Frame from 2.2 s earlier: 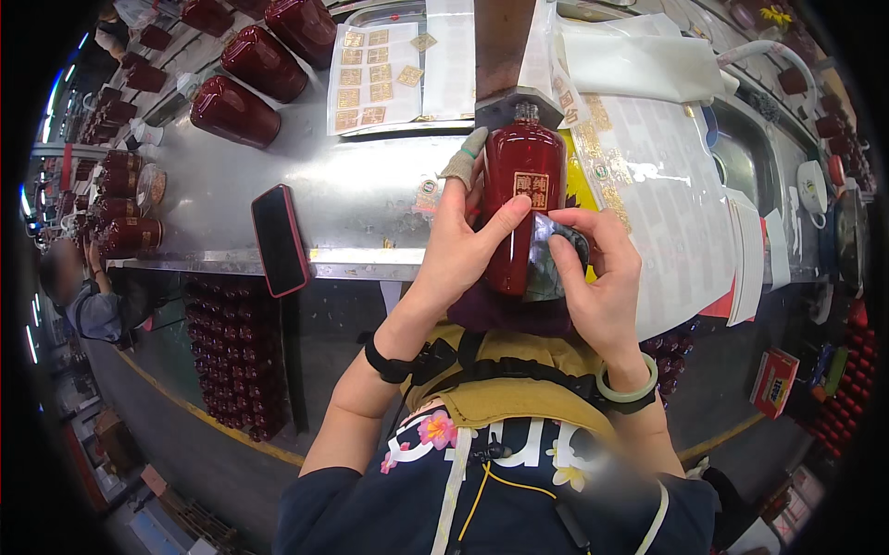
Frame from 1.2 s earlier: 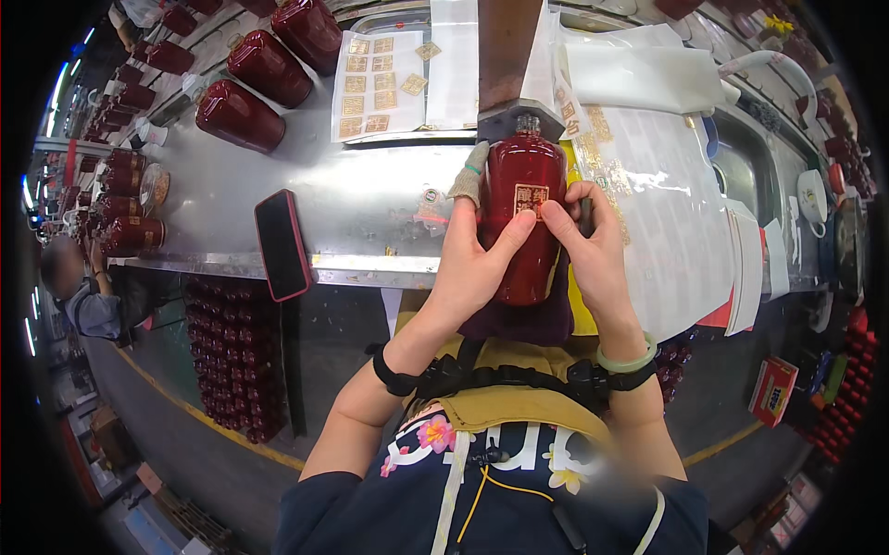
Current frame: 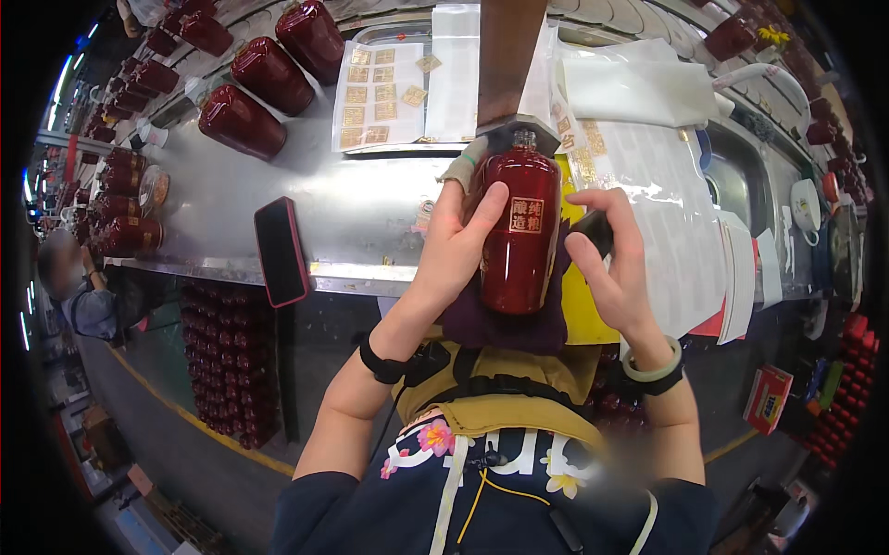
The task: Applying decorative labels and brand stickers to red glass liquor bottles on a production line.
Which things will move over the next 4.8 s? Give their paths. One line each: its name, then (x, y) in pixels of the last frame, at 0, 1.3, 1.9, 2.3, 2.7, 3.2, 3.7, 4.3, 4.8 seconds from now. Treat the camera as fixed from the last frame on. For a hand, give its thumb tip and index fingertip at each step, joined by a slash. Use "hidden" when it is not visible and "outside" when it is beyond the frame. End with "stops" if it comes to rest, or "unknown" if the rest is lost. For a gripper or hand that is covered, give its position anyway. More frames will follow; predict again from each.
dark green squeegee card: (590, 232) (530, 205) (538, 204) (578, 208) (580, 218) (581, 192) (694, 243) hidden hidden
left hand: (499, 183)/(483, 145) (414, 179)/(448, 158) (436, 199)/(463, 175) (500, 179)/(492, 148) (508, 187)/(492, 149) (546, 291)/(525, 205) (531, 309)/(527, 235) (524, 293)/(459, 209) (511, 297)/(463, 216)
right hand: (558, 244)/(564, 215) (547, 199)/(532, 185) (552, 217)/(546, 204) (537, 206)/(555, 192) (543, 222)/(560, 209) (577, 188)/(582, 150) (673, 220)/(673, 212) (613, 227)/(592, 193) (675, 232)/(669, 203)

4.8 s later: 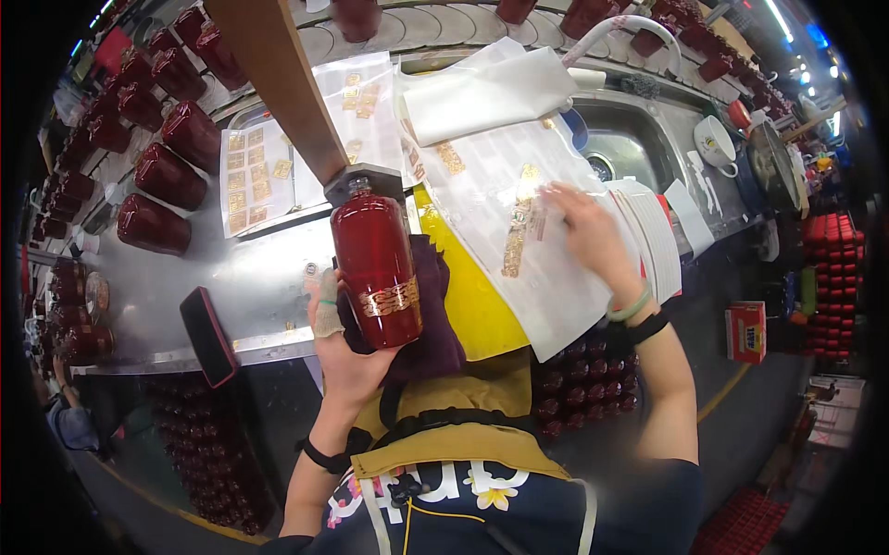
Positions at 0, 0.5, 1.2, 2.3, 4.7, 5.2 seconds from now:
thin gold decal strip: hidden hidden (650, 187) (409, 334) stops
left hand: (406, 330)/(333, 268) (402, 329)/(334, 270) (409, 327)/(341, 267) (392, 335)/(353, 283) stops
right hand: (569, 218)/(554, 192) (638, 199)/(649, 196) (650, 196)/(645, 199) (422, 332)/(433, 333) (423, 330)/(438, 329) (424, 328)/(440, 327)

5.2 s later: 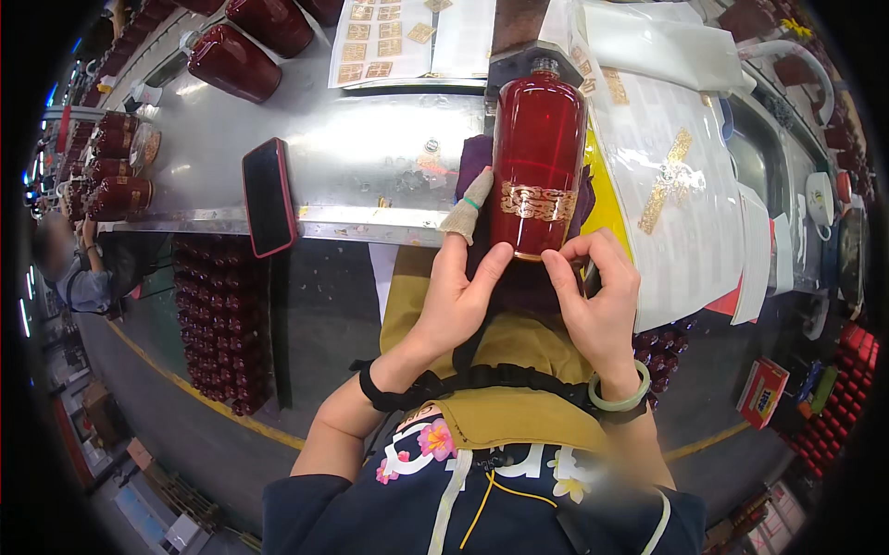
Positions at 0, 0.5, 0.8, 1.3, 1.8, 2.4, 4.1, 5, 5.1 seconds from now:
red glass liquor bottle: (538, 162) (538, 155) (509, 136) (497, 128) (495, 136) (503, 129) (527, 150) stops
dark green squeegee card: (588, 276) (582, 274) (554, 221) hidden hidden hidden (608, 267) (602, 262) (600, 261)
thin gold decal strip: (529, 257) (538, 250) (522, 244) (496, 234) hidden hidden (535, 245) stops
left hand: (509, 247)/(483, 179) (507, 257)/(512, 234) (470, 235)/(473, 213) (455, 229)/(456, 208) (449, 214)/(463, 203) (456, 197)/(472, 186) (481, 234)/(475, 204) (484, 244)/(503, 233) (486, 243)/(508, 236)
right hand: (550, 256)/(567, 260) (546, 255)/(561, 260) (527, 248)/(532, 234) (520, 242)/(543, 226) (497, 252)/(515, 222) (497, 222)/(513, 208) (569, 261)/(571, 259) (565, 254)/(573, 254) (563, 251)/(571, 250)

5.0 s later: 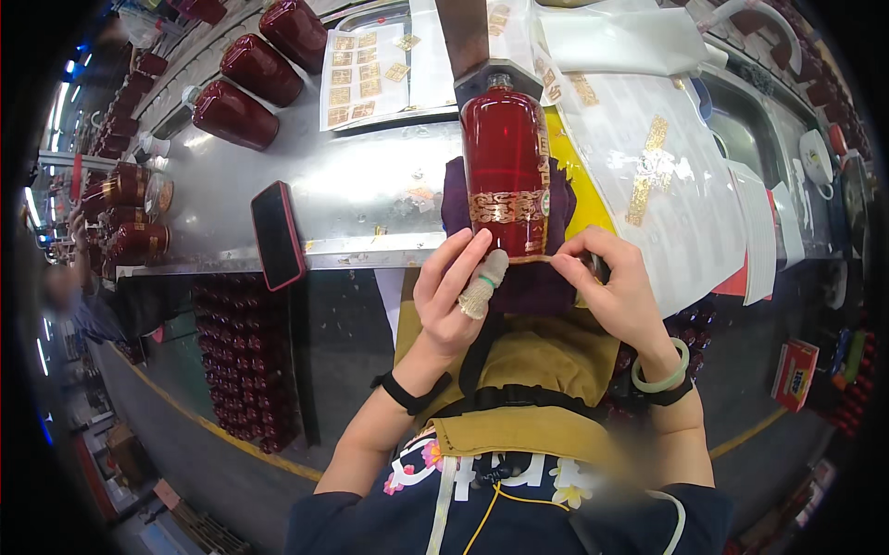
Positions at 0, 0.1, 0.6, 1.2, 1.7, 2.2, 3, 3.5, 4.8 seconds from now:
red glass liquor bottle: (506, 169) (505, 169) (507, 168) (504, 172) (506, 172) (503, 171) (506, 170) (504, 171) (487, 162)
dark green squeegee card: (594, 265) (592, 265) (595, 266) (589, 264) (594, 263) (590, 262) (591, 263) (591, 262) (562, 241)
thin gold decal strip: (529, 259) (530, 258) (523, 261) (522, 261) (525, 262) (519, 260) (532, 261) (525, 261) (509, 252)
left hand: (480, 264)/(494, 251) (481, 263)/(499, 253) (488, 258)/(485, 240) (493, 256)/(489, 240) (489, 263)/(493, 257) (489, 254)/(482, 239) (501, 261)/(504, 253) (487, 264)/(490, 250) (483, 249)/(486, 233)
right hand: (556, 263)/(566, 262) (554, 260)/(563, 259) (554, 262)/(561, 259) (550, 258)/(558, 257) (554, 259)/(563, 258) (548, 259)/(558, 257) (548, 258)/(560, 258) (547, 261)/(561, 261) (526, 258)/(543, 250)

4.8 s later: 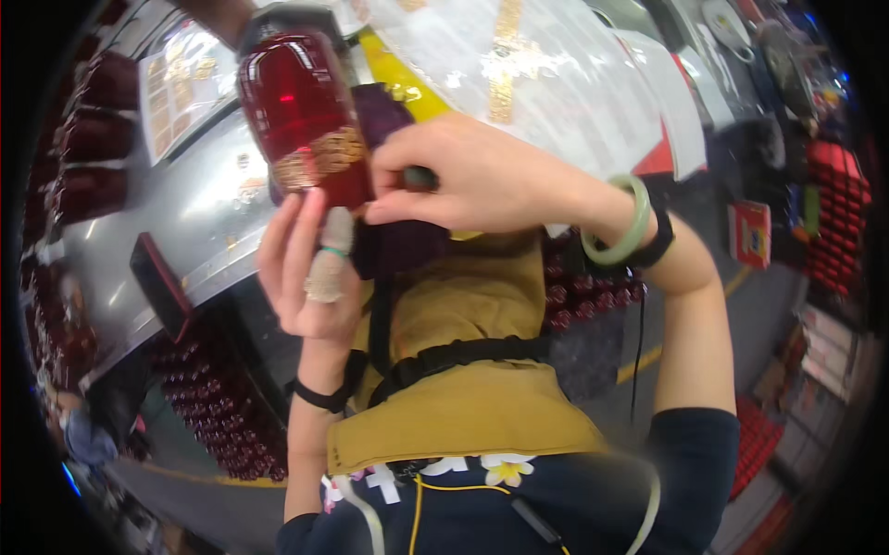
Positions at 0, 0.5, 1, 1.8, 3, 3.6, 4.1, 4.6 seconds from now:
red glass liquor bottle: (303, 122) (312, 127) (312, 119) (344, 115) stops
dark green squeegee card: (418, 178) hidden hidden (468, 184) stops
thin gold decal strip: (358, 212) (382, 209) (379, 202) (395, 209) (387, 213) (400, 206) (391, 213) (384, 216)
left hand: (333, 219)/(324, 201) (337, 225)/(332, 205) (332, 220)/(322, 199) (355, 222)/(343, 214) (360, 214)/(344, 204) (364, 223)/(356, 217) (352, 229)/(343, 218) (352, 222)/(339, 210)

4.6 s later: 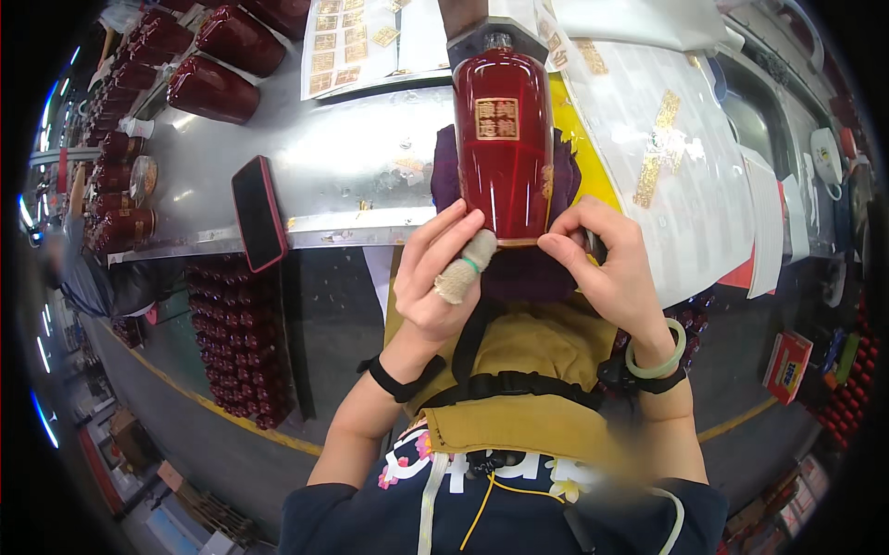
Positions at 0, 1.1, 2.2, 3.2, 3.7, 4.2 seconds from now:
dark green squeegee card: (593, 244) (605, 231) (572, 227) (579, 233) (586, 225) (605, 216)
thin gold decal strip: (517, 243) (526, 240) (499, 243) (495, 230) (511, 218) (528, 205)
left hand: (482, 237)/(484, 224) (487, 243)/(490, 233) (471, 241)/(479, 224) (504, 248)/(526, 225) (196, 43)/outside unknown
right hand: (542, 241)/(559, 240) (555, 227)/(570, 228) (521, 233)/(544, 220) (574, 214)/(575, 196) (585, 208)/(583, 201) (628, 190)/(626, 178)

